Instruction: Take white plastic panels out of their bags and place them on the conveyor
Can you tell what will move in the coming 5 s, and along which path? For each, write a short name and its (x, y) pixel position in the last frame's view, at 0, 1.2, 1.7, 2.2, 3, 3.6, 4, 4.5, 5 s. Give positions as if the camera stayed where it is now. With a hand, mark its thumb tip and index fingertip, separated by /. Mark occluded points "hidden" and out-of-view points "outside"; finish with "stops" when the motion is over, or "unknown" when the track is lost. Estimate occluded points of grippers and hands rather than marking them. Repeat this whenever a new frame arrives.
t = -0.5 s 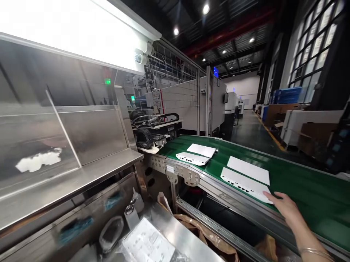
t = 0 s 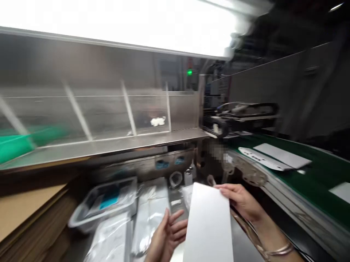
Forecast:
white plastic panel with port holes: (209, 224) outside (137, 238) (141, 220) (154, 209) (142, 215) (136, 226) (136, 224) (118, 240)
small white wiping cloth: hidden (136, 200) (139, 196) (182, 170) (184, 171) (137, 204) (135, 210) (137, 210) (131, 213)
left hand: (169, 212)/(181, 212) (117, 255)/(134, 246) unknown
right hand: (228, 191)/(220, 188) (185, 197)/(182, 191) (152, 190)/(155, 194) (190, 164)/(192, 165) (191, 176)/(186, 174) (152, 224)/(140, 213) (150, 225)/(135, 221) (150, 223)/(134, 219) (153, 207)/(154, 210)

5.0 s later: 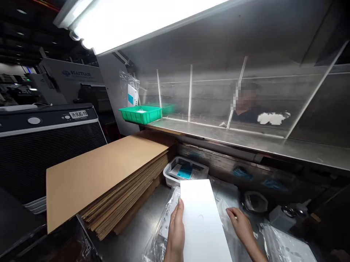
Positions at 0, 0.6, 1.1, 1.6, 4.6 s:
white plastic panel with port holes: (203, 221) (210, 227) (227, 227) (226, 225) (184, 208)
left hand: (181, 200)/(188, 200) (190, 198)/(199, 198) (237, 261)/(219, 217) (230, 249)/(213, 214) (170, 195)/(185, 197)
right hand: (226, 209)/(224, 211) (240, 232)/(236, 244) (237, 226)/(224, 226) (249, 234)/(240, 228) (229, 222)/(231, 212)

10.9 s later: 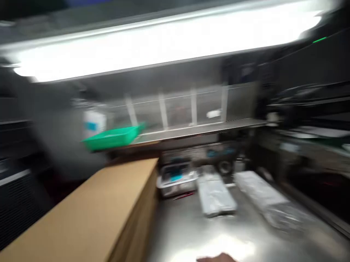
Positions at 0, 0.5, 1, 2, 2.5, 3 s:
white rectangular plastic panel: hidden outside outside (251, 180) (242, 182) (242, 181)

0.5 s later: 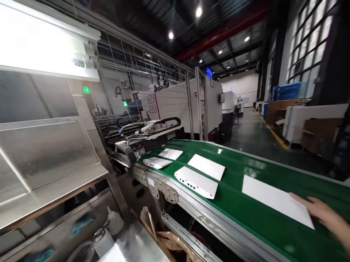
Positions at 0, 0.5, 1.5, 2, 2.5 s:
white rectangular plastic panel: (276, 200) (195, 218) hidden hidden hidden
right hand: (292, 192)/(308, 196) (200, 232)/(199, 218) outside outside outside

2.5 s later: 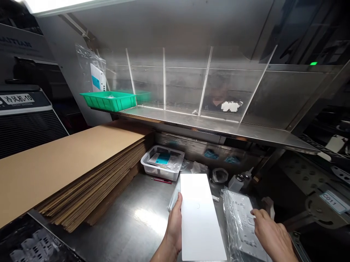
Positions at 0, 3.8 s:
white rectangular plastic panel: (200, 215) (169, 193)
left hand: (183, 193)/(205, 201) (156, 179)/(167, 184)
right hand: (255, 217)/(252, 221) (218, 211)/(215, 211)

